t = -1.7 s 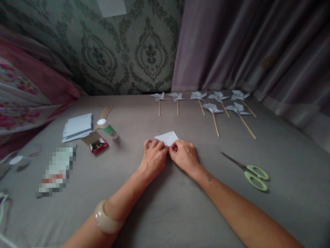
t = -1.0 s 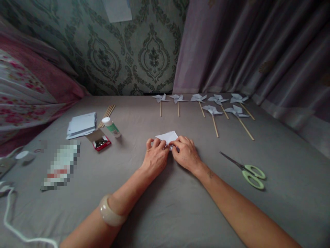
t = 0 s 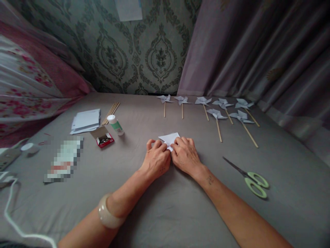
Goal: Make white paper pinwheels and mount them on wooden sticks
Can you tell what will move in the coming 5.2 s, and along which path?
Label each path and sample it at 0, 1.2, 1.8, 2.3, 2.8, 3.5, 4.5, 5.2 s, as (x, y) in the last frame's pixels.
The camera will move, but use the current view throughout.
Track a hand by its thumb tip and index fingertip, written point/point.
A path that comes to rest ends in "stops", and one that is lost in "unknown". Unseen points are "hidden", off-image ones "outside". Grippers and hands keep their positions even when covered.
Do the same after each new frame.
white paper pinwheel: (170, 140) (178, 144) (171, 140) (170, 142) (169, 143) (170, 143) (169, 141) (169, 140)
left hand: (169, 153)/(168, 158) (177, 154)/(180, 152) (164, 148)/(167, 150) (162, 148)/(165, 149) (160, 150)/(163, 152) (162, 152)/(168, 152) (167, 150)/(168, 151) (166, 151)/(171, 151)
right hand: (173, 149)/(171, 150) (191, 131)/(187, 136) (184, 142)/(178, 137) (174, 150)/(170, 149) (169, 155)/(169, 156) (171, 151)/(171, 154) (172, 146)/(172, 148) (172, 145)/(172, 148)

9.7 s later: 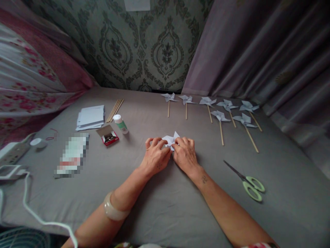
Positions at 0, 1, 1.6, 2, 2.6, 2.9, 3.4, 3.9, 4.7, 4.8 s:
white paper pinwheel: (171, 141) (174, 143) (170, 145) (165, 144) stops
left hand: (171, 151)/(172, 152) (169, 148)/(164, 151) (157, 142)/(158, 142) (153, 138)/(154, 138) (156, 139)/(157, 139) (160, 142)/(161, 140) (163, 149)/(165, 153) stops
right hand: (174, 148)/(170, 148) (186, 137)/(184, 135) (183, 143)/(178, 140) (177, 150)/(170, 143) (169, 157)/(168, 157) (167, 158)/(169, 158) (168, 156)/(168, 158) (170, 150)/(170, 152) (169, 146)/(170, 149) (169, 146)/(170, 149)

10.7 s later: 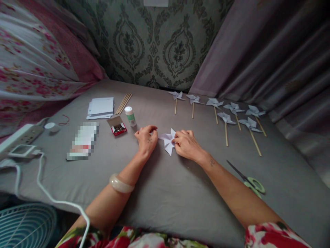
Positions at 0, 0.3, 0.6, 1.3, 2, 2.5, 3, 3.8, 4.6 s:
white paper pinwheel: (170, 141) (171, 140) (170, 140) (169, 141) (174, 143) (179, 150) stops
left hand: (154, 131)/(158, 130) (153, 131)/(157, 129) (153, 131)/(157, 130) (159, 133)/(161, 131) (165, 142)/(167, 136) (173, 155)/(171, 150) unknown
right hand: (176, 143)/(171, 146) (182, 139)/(175, 139) (180, 142)/(173, 141) (173, 143)/(171, 146) (194, 148)/(188, 143) (196, 149)/(190, 144) stops

